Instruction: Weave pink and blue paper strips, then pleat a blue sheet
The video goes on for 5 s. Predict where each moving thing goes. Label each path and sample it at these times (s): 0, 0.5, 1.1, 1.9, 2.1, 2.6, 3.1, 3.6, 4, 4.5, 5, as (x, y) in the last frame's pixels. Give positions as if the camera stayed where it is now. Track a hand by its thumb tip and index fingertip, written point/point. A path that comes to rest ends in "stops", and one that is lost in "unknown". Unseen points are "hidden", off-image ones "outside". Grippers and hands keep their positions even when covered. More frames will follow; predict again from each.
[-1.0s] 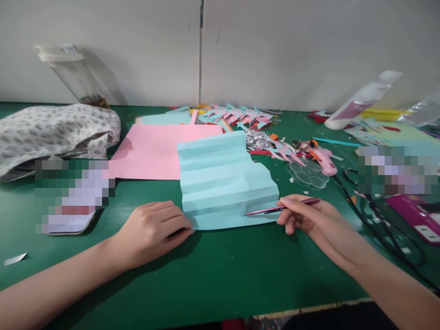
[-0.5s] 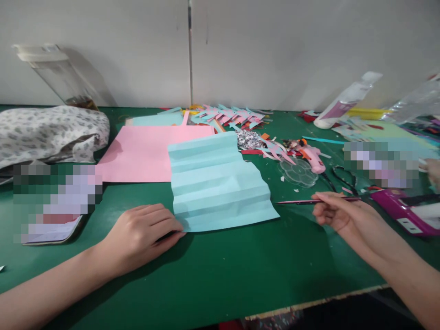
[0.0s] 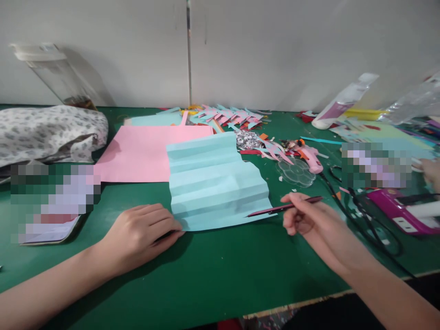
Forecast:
dark red craft knife: (285, 207) (271, 205) (288, 201) (289, 200) (265, 206) (277, 201) (301, 193) (304, 194) (301, 198) (300, 199) (313, 194)
left hand: (177, 228)/(180, 229) (176, 229)/(179, 229) (176, 229)/(179, 229) (177, 228)/(180, 229) (176, 229)/(179, 229) (176, 229)/(179, 229) (176, 229)/(180, 230) (179, 249)/(193, 236) (176, 250)/(197, 233) (176, 248)/(195, 238) (175, 247)/(194, 238)
right hand: (295, 195)/(285, 204) (275, 195)/(274, 206) (290, 191)/(289, 200) (293, 188)/(294, 199) (268, 195)/(268, 206) (279, 191)/(280, 200) (299, 186)/(302, 192) (302, 186)/(305, 192) (300, 189)/(302, 196) (300, 191)/(302, 197) (315, 186)/(316, 192)

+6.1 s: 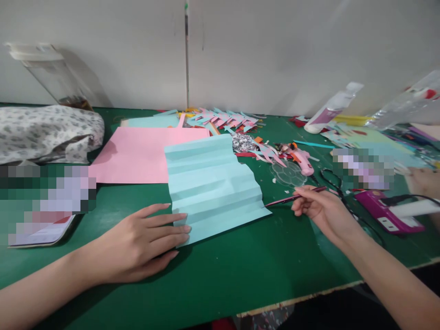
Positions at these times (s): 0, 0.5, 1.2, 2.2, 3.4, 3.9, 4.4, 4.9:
pleated blue paper sheet: (212, 189) (212, 190) (212, 189) (211, 190) (211, 190) (208, 191) (196, 177) (199, 176)
dark red craft knife: (296, 197) (298, 196) (276, 205) (308, 193) (301, 197) (305, 196) (281, 174) (250, 179)
left hand: (171, 247)/(190, 238) (171, 246)/(190, 237) (170, 247)/(191, 238) (169, 247)/(191, 238) (169, 247)/(191, 238) (170, 249)/(183, 237) (146, 192)/(153, 184) (196, 220)/(196, 212)
right hand: (295, 189)/(296, 195) (300, 188)/(300, 195) (277, 194)/(280, 203) (309, 184)/(310, 191) (301, 188)/(304, 195) (303, 188)/(306, 195) (291, 182)/(283, 169) (255, 177)/(247, 184)

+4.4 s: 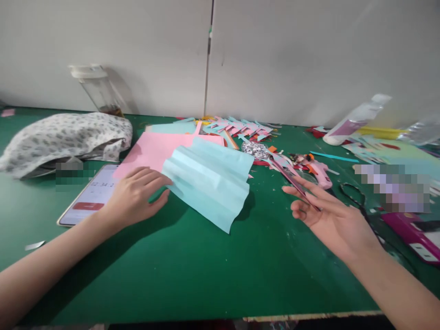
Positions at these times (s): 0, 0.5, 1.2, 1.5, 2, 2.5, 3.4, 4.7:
dark red craft knife: (294, 184) (262, 187) (254, 193) (254, 193) (249, 207) (233, 212) (237, 221) (289, 223)
left hand: (165, 190)/(171, 184) (208, 221)/(208, 213) (206, 213)/(203, 213) (206, 214)/(205, 212) (206, 223)/(205, 212) (210, 216)/(203, 212) (216, 219)/(201, 209) (209, 227)/(203, 212)
right hand: (305, 193)/(296, 179) (268, 186)/(259, 191) (260, 200)/(257, 211) (260, 198)/(261, 214) (250, 210)/(259, 221) (246, 221)/(232, 211) (249, 228)/(232, 219) (297, 231)/(282, 215)

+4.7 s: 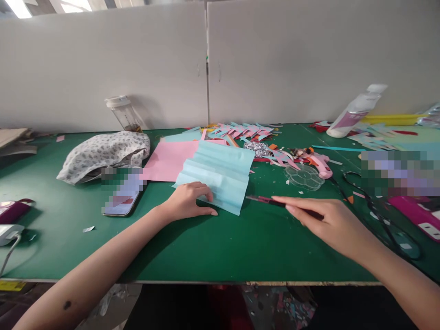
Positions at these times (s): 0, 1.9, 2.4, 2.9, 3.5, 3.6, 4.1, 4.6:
pleated blue paper sheet: (218, 174) (216, 173) (220, 174) (223, 181) (229, 181) stops
dark red craft knife: (282, 204) (275, 222) (265, 211) (261, 207) (239, 207) (238, 207) (261, 211) (276, 215)
left hand: (215, 213)/(210, 202) (210, 199)/(206, 200) (211, 204)/(219, 201) (204, 205)/(210, 205) (211, 204)/(208, 202) stops
right hand: (288, 209)/(277, 200) (298, 224)/(272, 213) (282, 216)/(263, 205) (273, 211)/(259, 200) (244, 204)/(235, 203) (245, 205)/(235, 204) (266, 208)/(256, 211) (279, 213)/(270, 215)

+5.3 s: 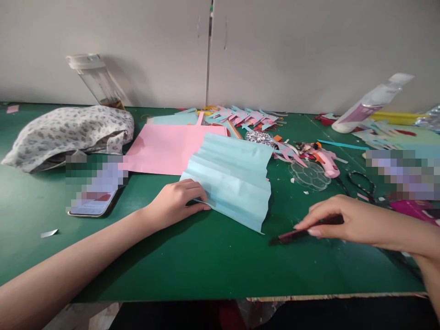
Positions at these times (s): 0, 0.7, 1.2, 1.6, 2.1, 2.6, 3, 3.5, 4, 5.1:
dark red craft knife: (299, 233) (240, 207) (266, 217) (255, 202) (250, 213) (284, 223) (287, 217) (255, 200) (237, 203) (254, 195)
left hand: (208, 205)/(203, 203) (207, 206)/(202, 201) (207, 205)/(202, 202) (207, 205)/(201, 201) (207, 205)/(202, 201) (207, 206)/(202, 202) (164, 199)/(171, 190) (199, 201)/(198, 202) (202, 203)/(199, 202) (203, 203)/(196, 201)
right hand: (298, 212)/(285, 206) (250, 206)/(236, 203) (274, 217)/(259, 216) (264, 203)/(250, 198) (257, 212)/(243, 210) (286, 222)/(276, 220) (289, 217)/(278, 214) (264, 201)/(255, 200) (241, 199)/(231, 201) (262, 193)/(253, 194)

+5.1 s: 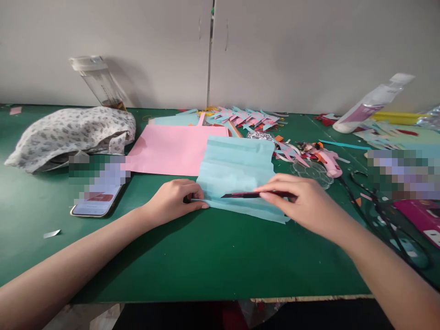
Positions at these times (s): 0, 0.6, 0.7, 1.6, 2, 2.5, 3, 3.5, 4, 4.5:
dark red craft knife: (256, 195) (248, 204) (254, 204) (247, 205) (278, 206) (264, 193) (250, 202) (281, 211) (256, 203) (273, 207)
left hand: (206, 204)/(198, 202) (206, 205)/(197, 202) (205, 204)/(197, 202) (205, 204)/(197, 201) (205, 205)/(197, 202) (205, 205)/(197, 202) (205, 205)/(197, 202) (204, 204)/(197, 201) (204, 206)/(198, 201) (194, 205)/(194, 202)
right hand: (265, 193)/(256, 194) (251, 202)/(244, 205) (258, 202)/(251, 206) (246, 202)/(238, 205) (272, 205)/(266, 208) (271, 193)/(264, 193) (249, 202)/(243, 205) (277, 210)/(270, 212) (261, 201)/(255, 204) (275, 205)/(272, 209)

